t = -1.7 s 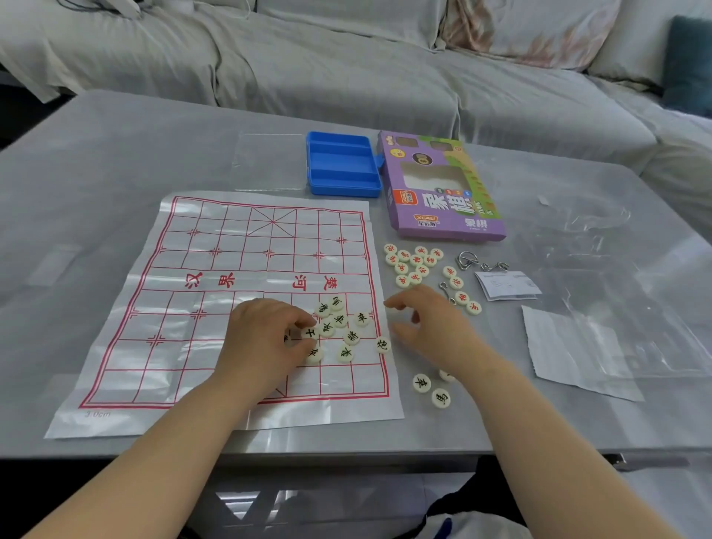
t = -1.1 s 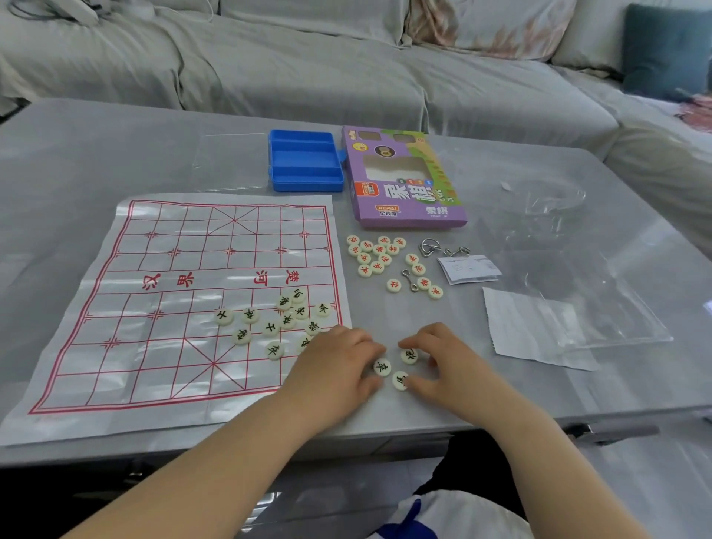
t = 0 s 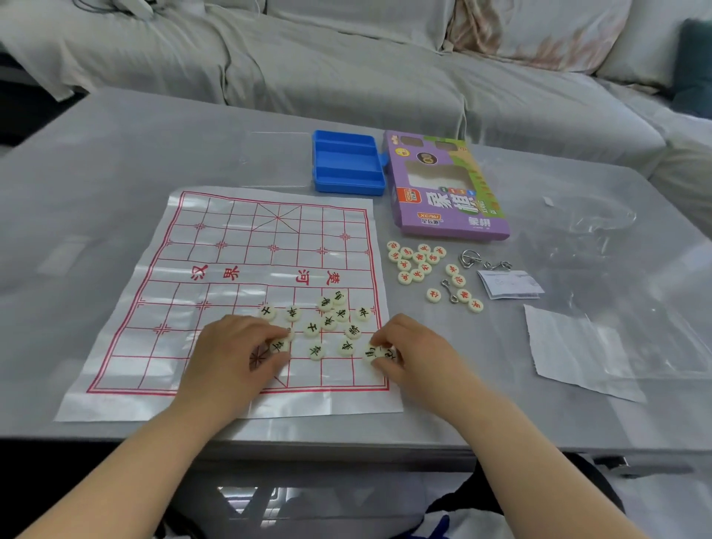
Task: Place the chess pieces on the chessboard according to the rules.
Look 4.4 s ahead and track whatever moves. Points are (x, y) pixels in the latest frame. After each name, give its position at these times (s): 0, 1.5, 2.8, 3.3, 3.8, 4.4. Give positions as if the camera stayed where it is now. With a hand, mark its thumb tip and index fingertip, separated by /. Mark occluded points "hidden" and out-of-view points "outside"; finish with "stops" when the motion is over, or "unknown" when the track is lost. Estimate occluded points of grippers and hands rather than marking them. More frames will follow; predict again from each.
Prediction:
round black-character horse piece: (372, 353) (347, 367) stops
round black-character cannon piece: (389, 353) (366, 368) stops
round red-character chess piece: hidden hidden hidden (415, 280) (322, 235) (293, 240)
round red-character chess piece: (464, 296) (460, 284) (459, 294) (459, 295) (415, 261) (332, 247)
round red-character chess piece: (476, 304) hidden (471, 301) (471, 301) (424, 265) (344, 252)
left hand: (296, 355)/(284, 347) (414, 272)/(432, 259) (424, 280)/(426, 272) (420, 272)/(420, 268) (332, 233)/(328, 215) (293, 239)/(294, 230)
right hand: (366, 346)/(360, 327) (456, 288)/(451, 269) (459, 290)/(452, 278) (458, 292)/(454, 281) (405, 258)/(402, 246) (369, 243)/(367, 229)

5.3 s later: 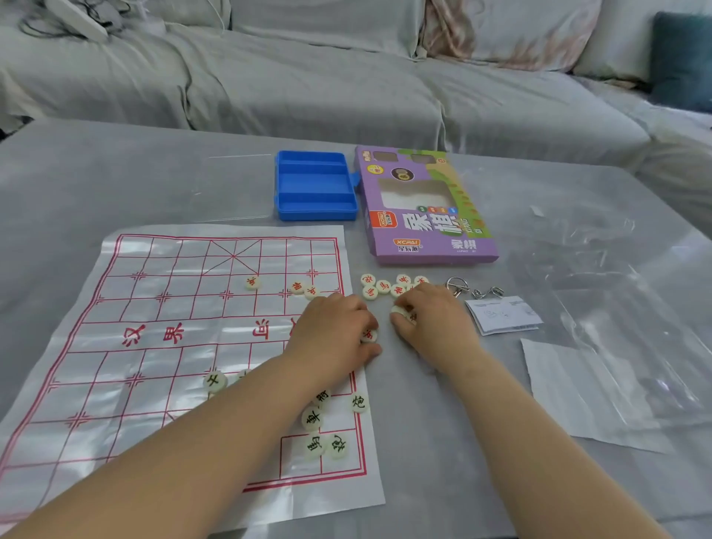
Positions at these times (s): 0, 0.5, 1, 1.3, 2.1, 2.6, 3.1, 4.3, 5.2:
round red-character chess piece: (370, 335) (294, 319) (215, 304) (219, 308) (222, 307) stops
round red-character chess piece: (400, 312) (408, 302) (298, 308) (279, 305) (275, 310) stops
round red-character chess piece: hidden (411, 332) (411, 332) (411, 332) (411, 332) (408, 330) (388, 326) (200, 306) (200, 305)
round red-character chess piece: hidden hidden (418, 321) (418, 321) (418, 321) (418, 321) (415, 314) hidden (249, 305)
round red-character chess piece: hidden (423, 341) (423, 341) (423, 341) (423, 341) (425, 340) (423, 325) (369, 309) (285, 305)
left hand: (389, 331)/(386, 304) (353, 292)/(361, 279) (208, 295)/(214, 285) (209, 317)/(214, 319) (249, 301)/(252, 305) (430, 321)/(416, 300) (405, 316)/(400, 298) (200, 310)/(199, 287) (200, 311)/(199, 287)
right hand: (392, 304)/(392, 293) (412, 295)/(402, 285) (297, 298)/(289, 290) (271, 292)/(270, 285) (423, 329)/(423, 313) (421, 341)/(422, 339) (416, 338)/(419, 330) (347, 303)/(344, 293) (265, 306)/(259, 271)

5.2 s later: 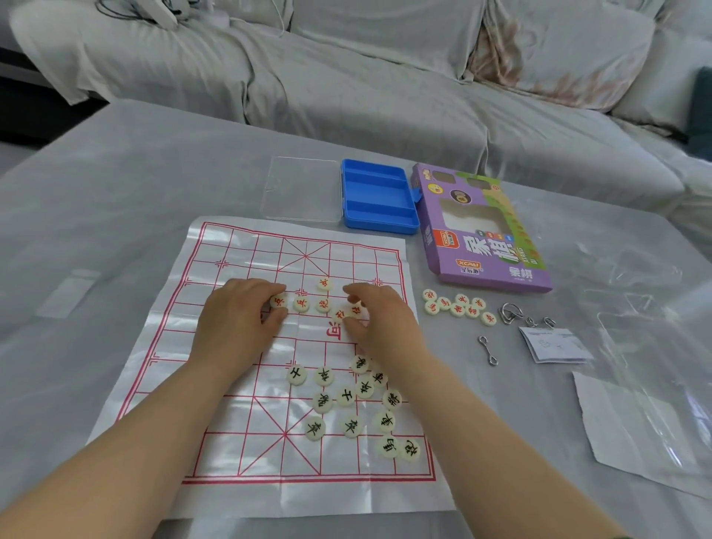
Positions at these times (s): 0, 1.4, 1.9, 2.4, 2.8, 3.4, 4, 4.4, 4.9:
round red-character chess piece: (429, 295) hidden (440, 310) (381, 276) (288, 273) (288, 281) (287, 290) (287, 290) (281, 282)
round red-character chess piece: (432, 308) (431, 309) (400, 293) (368, 276) (275, 274) (286, 279) (296, 284) stops
round red-character chess piece: (488, 319) (479, 323) (470, 315) (468, 316) (395, 288) (334, 298) stops
round red-character chess piece: (444, 303) (444, 303) (444, 303) (444, 303) hidden hidden (451, 328) (419, 304) (277, 272)
round red-character chess piece: (473, 311) (469, 319) (462, 316) hidden hidden hidden (485, 336) (466, 314) (427, 312)
left hand: (282, 306)/(280, 283) (446, 310)/(444, 292) (443, 305)/(439, 298) (386, 277)/(385, 258) (294, 276)/(293, 259) (310, 279)/(310, 263) (460, 326)/(459, 306) (425, 296)/(428, 277) (281, 273)/(281, 250)
right hand: (344, 309)/(338, 275) (466, 315)/(461, 304) (465, 314)/(459, 300) (464, 314)/(457, 305) (387, 285)/(382, 274) (376, 288)/(369, 268) (480, 333)/(471, 317) (469, 314)/(457, 300) (446, 313)/(436, 309)

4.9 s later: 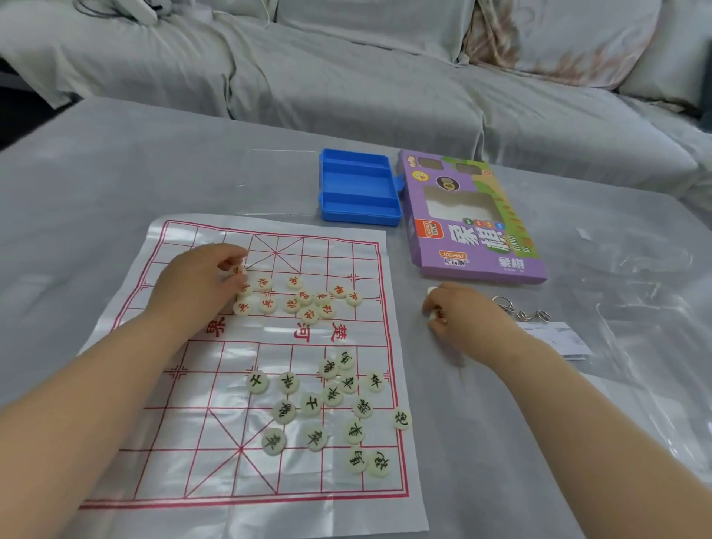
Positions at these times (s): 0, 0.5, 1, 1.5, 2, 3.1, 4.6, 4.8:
round red-character chess piece: (434, 315) (353, 307) (357, 310) (351, 311) stops
round red-character chess piece: (406, 308) (362, 308) (371, 308) (367, 322) stops
round red-character chess piece: (432, 291) (432, 291) (432, 291) (433, 291) (435, 291) (328, 293) (335, 321) (357, 305)
left hand: (243, 271)/(245, 246) (238, 278)/(239, 253) (240, 273)/(230, 259) (242, 294)/(238, 283) (225, 266)/(230, 259) (245, 280)/(239, 259) (230, 258)/(229, 263) (233, 277)/(238, 265)
right hand: (427, 309)/(418, 304) (344, 307)/(335, 286) (352, 307)/(345, 284) (371, 314)/(364, 288) (428, 288)/(428, 274) (310, 288)/(308, 273) (321, 313)/(313, 298) (350, 353)/(341, 335)

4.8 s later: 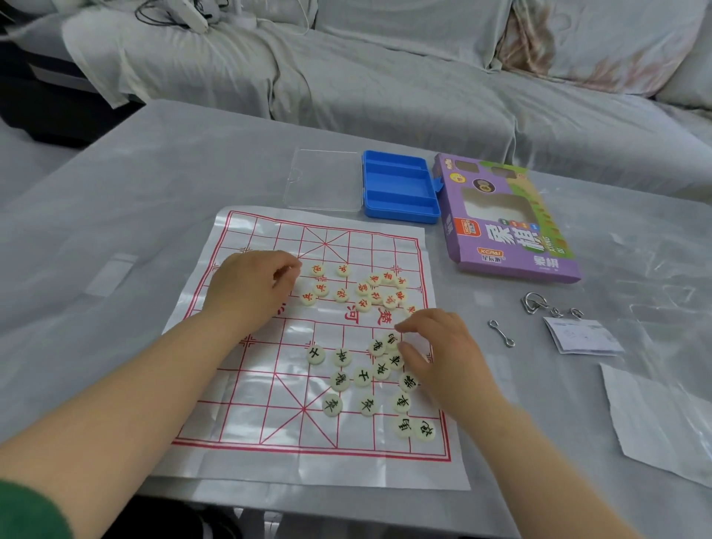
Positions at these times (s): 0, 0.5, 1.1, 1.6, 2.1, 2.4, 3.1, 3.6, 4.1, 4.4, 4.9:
round black-character soldier piece: (332, 403) (332, 403) (334, 406) (335, 385) (184, 335) stops
round black-character soldier piece: (368, 406) (368, 406) (368, 406) (368, 406) (368, 406) (368, 406) (368, 406) (368, 406) (348, 388) (244, 345) (246, 341)
left hand: (297, 262)/(298, 252) (261, 377)/(268, 295) (232, 347)/(226, 305) (185, 378)/(208, 299) (166, 381)/(169, 277) (165, 386)/(170, 278) (202, 350)/(202, 301) (208, 364)/(209, 322) (196, 387)/(183, 325) (196, 385)/(180, 316) (189, 392)/(187, 326)
right hand: (398, 334)/(390, 318) (377, 396)/(376, 383) (309, 412)/(321, 398) (317, 407)/(321, 383) (174, 330)/(174, 309) (173, 346)/(182, 329) (365, 372)/(364, 343) (368, 446)/(380, 414) (325, 388)/(341, 369) (232, 341)/(242, 316) (237, 331)/(242, 312)

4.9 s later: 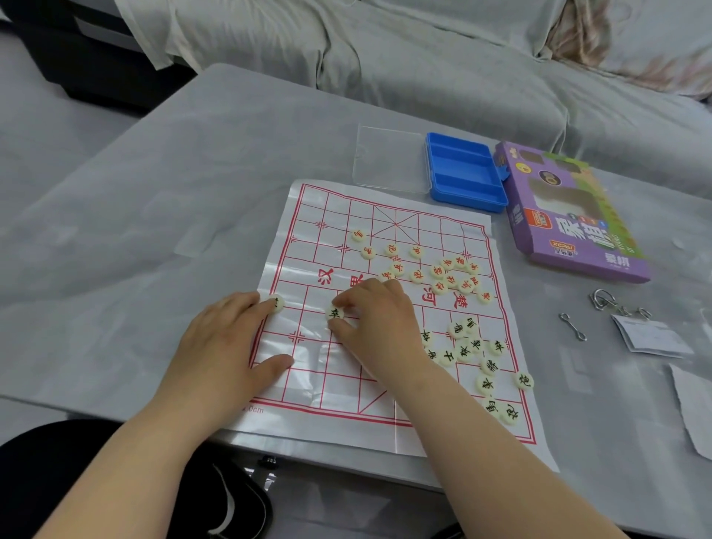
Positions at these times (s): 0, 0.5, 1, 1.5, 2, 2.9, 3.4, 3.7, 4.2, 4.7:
round black-character advisor piece: (400, 332) (400, 332) (400, 332) (400, 332) (400, 332) (400, 332) (400, 332) (400, 332) (403, 329) (338, 365)
round black-character chess piece: (426, 337) (426, 337) (426, 337) (426, 337) (426, 337) (411, 350) (427, 344) stops
round black-character soldier piece: (465, 351) (465, 353) (465, 355) (458, 358) (445, 380) stops
left hand: (298, 357)/(276, 294) (293, 347)/(276, 286) (362, 383)/(355, 369) (362, 377)/(351, 362) (363, 375)/(356, 354) (364, 373)/(359, 354) (363, 372)/(360, 354) (364, 374)/(358, 354) (430, 316)/(440, 289) (360, 361)/(371, 324)
right hand: (328, 303)/(327, 285) (371, 306)/(368, 280) (460, 360)/(454, 341) (435, 345)/(433, 313) (426, 367)/(422, 338) (406, 341)/(399, 331) (430, 325)/(418, 321) (468, 321)/(448, 311) (461, 344)/(449, 325) (415, 330)/(411, 312)

